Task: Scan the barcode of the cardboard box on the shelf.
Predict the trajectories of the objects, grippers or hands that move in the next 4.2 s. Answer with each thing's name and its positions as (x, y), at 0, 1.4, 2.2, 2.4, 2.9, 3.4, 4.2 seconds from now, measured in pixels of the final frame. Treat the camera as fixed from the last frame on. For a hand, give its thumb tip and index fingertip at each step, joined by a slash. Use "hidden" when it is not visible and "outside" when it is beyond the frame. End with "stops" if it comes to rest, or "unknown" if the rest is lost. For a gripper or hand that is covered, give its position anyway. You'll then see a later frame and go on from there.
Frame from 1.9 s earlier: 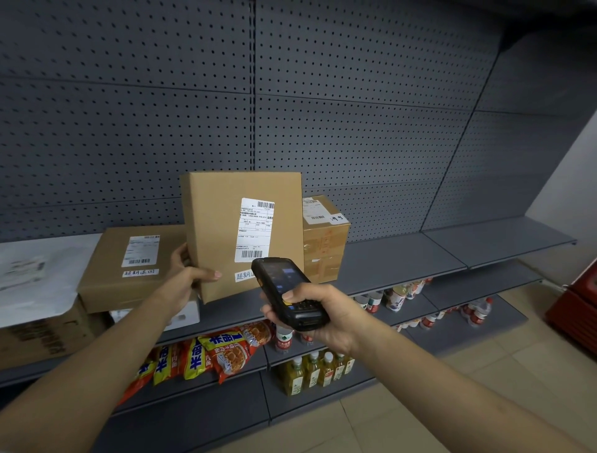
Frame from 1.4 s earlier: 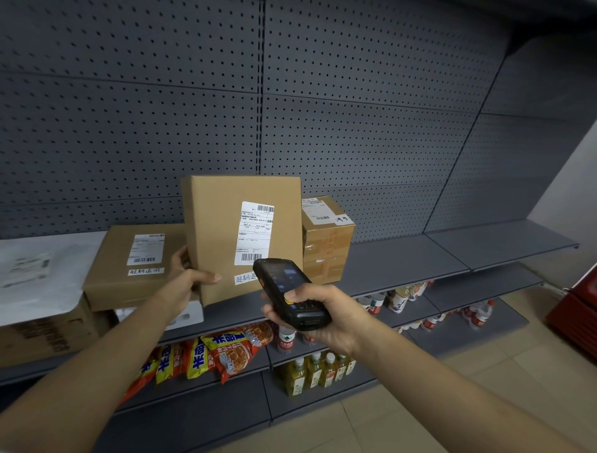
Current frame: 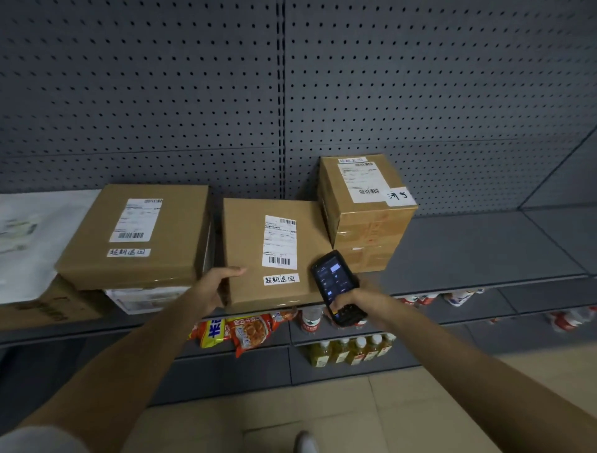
black handheld barcode scanner: (339, 288) (307, 267) (207, 222) (188, 226) (190, 231) (208, 235) (344, 339)
flat brown cardboard box: (140, 232) (140, 232) (140, 232) (140, 232) (146, 231) (151, 224) (240, 285)
left hand: (249, 272)/(245, 270) (254, 253)/(246, 249) (139, 211)/(146, 207) (110, 223)/(86, 210) (94, 221)/(87, 223) (86, 217)/(89, 209) (150, 341)/(150, 279)
right hand: (328, 310)/(329, 291) (294, 282)/(301, 266) (189, 236)/(203, 224) (174, 241)/(178, 231) (173, 248)/(185, 230) (190, 258)/(203, 229) (319, 391)/(331, 320)

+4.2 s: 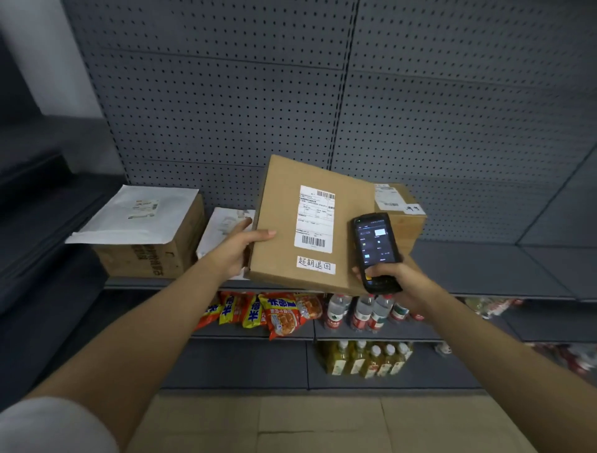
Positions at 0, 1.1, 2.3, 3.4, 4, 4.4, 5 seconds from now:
black handheld barcode scanner: (377, 252) (315, 324) (304, 349) (303, 328) (353, 279) (364, 239) (359, 227)
flat brown cardboard box: (315, 227) (283, 233) (278, 241) (276, 242) (285, 228) (301, 210) (317, 213)
left hand: (277, 235)/(262, 220) (238, 268)/(224, 223) (234, 279)/(220, 233) (233, 277)/(224, 232) (246, 252)/(253, 233) (272, 217)/(272, 215) (295, 206)/(298, 211)
right hand: (363, 274)/(368, 248) (303, 348)/(288, 322) (290, 374)/(278, 337) (286, 347)/(280, 321) (331, 288)/(345, 269) (349, 248)/(361, 234) (347, 237)/(363, 224)

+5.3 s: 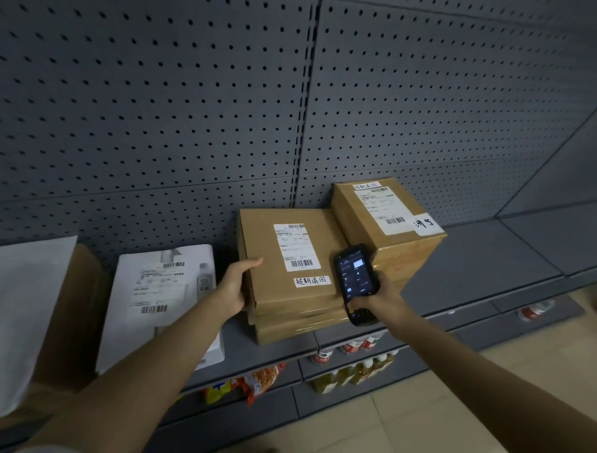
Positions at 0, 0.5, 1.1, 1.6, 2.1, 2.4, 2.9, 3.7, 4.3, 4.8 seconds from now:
black handheld barcode scanner: (359, 285) (356, 280) (342, 272) (260, 282) (202, 323) (210, 332) (214, 326) (224, 350) (231, 367) outside
flat brown cardboard box: (294, 259) (293, 265) (290, 264) (319, 253) stops
white carton with bottle picture: (163, 301) (163, 301) (163, 301) (163, 301) (168, 308) (172, 306) (172, 306) (169, 332) (156, 313) (191, 317)
left hand: (265, 260)/(269, 263) (267, 257)/(275, 267) (259, 262)/(261, 265) (155, 320)/(149, 313) (123, 353)/(97, 338) (127, 342)/(120, 342) (131, 342)/(136, 343) (120, 376)/(137, 373) (106, 412)/(121, 373) outside/(127, 398)
right hand: (347, 307)/(361, 277) (344, 300)/(356, 275) (328, 288)/(339, 264) (249, 308)/(257, 275) (180, 349)/(195, 321) (187, 354)/(210, 325) (196, 355)/(215, 319) (212, 386)/(221, 343) (213, 425)/(236, 345) outside

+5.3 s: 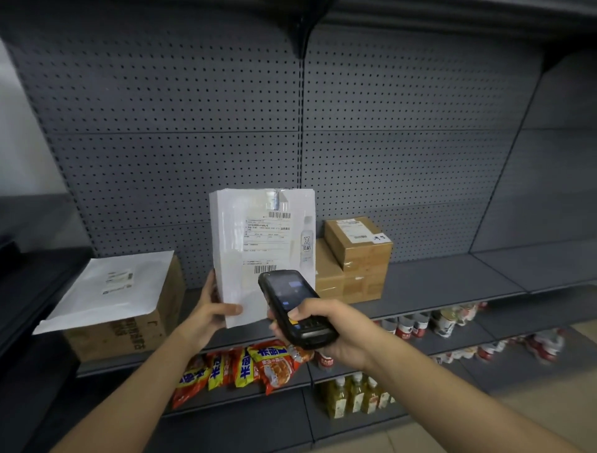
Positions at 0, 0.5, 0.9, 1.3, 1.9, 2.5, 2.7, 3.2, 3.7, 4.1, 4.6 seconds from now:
black handheld barcode scanner: (297, 307) (293, 315) (287, 316) (281, 319) (310, 288) (339, 252) (346, 243) (343, 244) (336, 241) (297, 234) (195, 251)
white carton with bottle picture: (264, 252) (258, 251) (252, 254) (251, 258) (249, 243) (295, 238) (302, 238) (305, 248) (305, 247) (314, 246) (314, 246)
left hand: (246, 316)/(228, 266) (240, 312)/(226, 265) (235, 314)/(217, 270) (233, 317)/(215, 273) (224, 282)/(222, 262) (280, 241)/(280, 243) (292, 235)/(291, 239) (295, 241)/(295, 246) (294, 243)/(294, 248) (255, 247)/(255, 249) (145, 261)/(153, 257)
right hand: (292, 321)/(270, 316) (288, 328)/(266, 320) (279, 327)/(258, 320) (275, 334)/(254, 324) (291, 305)/(302, 283) (329, 264)/(333, 251) (336, 252)/(340, 241) (333, 251)/(338, 244) (326, 252)/(334, 238) (288, 246)/(295, 231) (182, 263)/(191, 252)

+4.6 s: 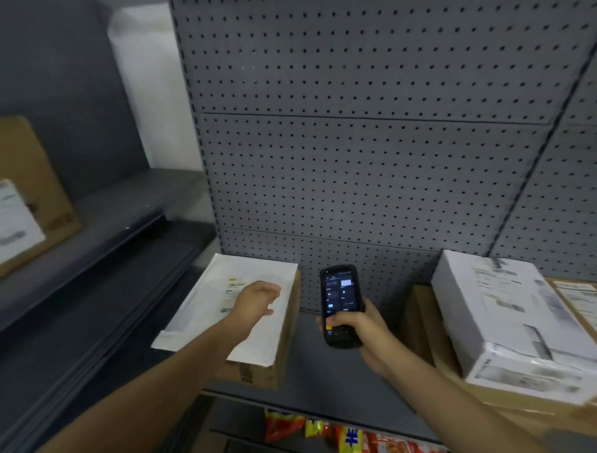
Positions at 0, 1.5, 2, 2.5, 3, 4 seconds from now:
black handheld barcode scanner: (342, 305) (271, 340) (313, 366) outside hidden hidden
white padded envelope: (233, 305) (241, 319) (268, 302) (335, 322) (365, 336) (347, 339)
left hand: (272, 292)/(282, 291) (193, 307)/(191, 303) (204, 296)/(204, 286) (245, 374)/(236, 363) (285, 431)/(273, 411) (265, 418)/(257, 402)
right hand: (324, 326)/(333, 299) (252, 354)/(267, 334) (284, 393)/(312, 354) outside unknown

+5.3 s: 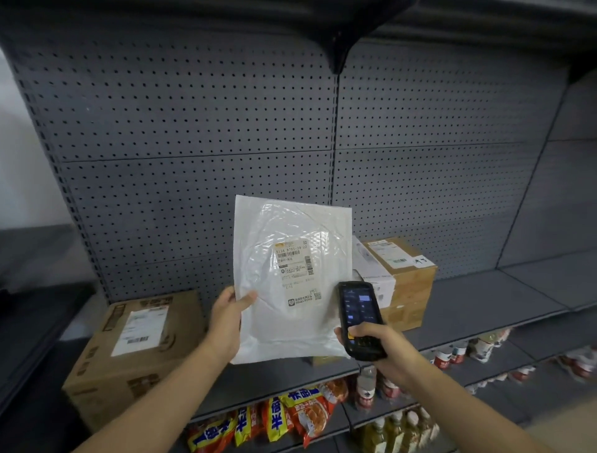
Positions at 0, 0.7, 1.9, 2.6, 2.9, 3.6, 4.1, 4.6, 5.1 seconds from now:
black handheld barcode scanner: (362, 319) (412, 262) (276, 260) (167, 325) (170, 325) (258, 338) (305, 371) (303, 383) outside
white padded envelope: (292, 278) (337, 280) (353, 260) stops
printed brown cardboard box: (138, 350) (138, 350) (138, 350) (138, 350) (103, 324) (192, 335) (251, 366) (251, 386) (246, 400)
left hand: (258, 294)/(253, 290) (327, 269)/(325, 271) (204, 297)/(202, 293) (83, 352)/(69, 351) (104, 344)/(106, 336) (186, 361)/(180, 336) (242, 399)/(216, 371) (240, 428)/(206, 383) (241, 438)/(204, 394)
right hand: (347, 336)/(341, 320) (401, 268)/(395, 259) (269, 277)/(265, 263) (149, 338)/(161, 327) (152, 338)/(166, 326) (241, 359)/(259, 333) (297, 398)/(301, 364) (289, 411)/(301, 374) outside

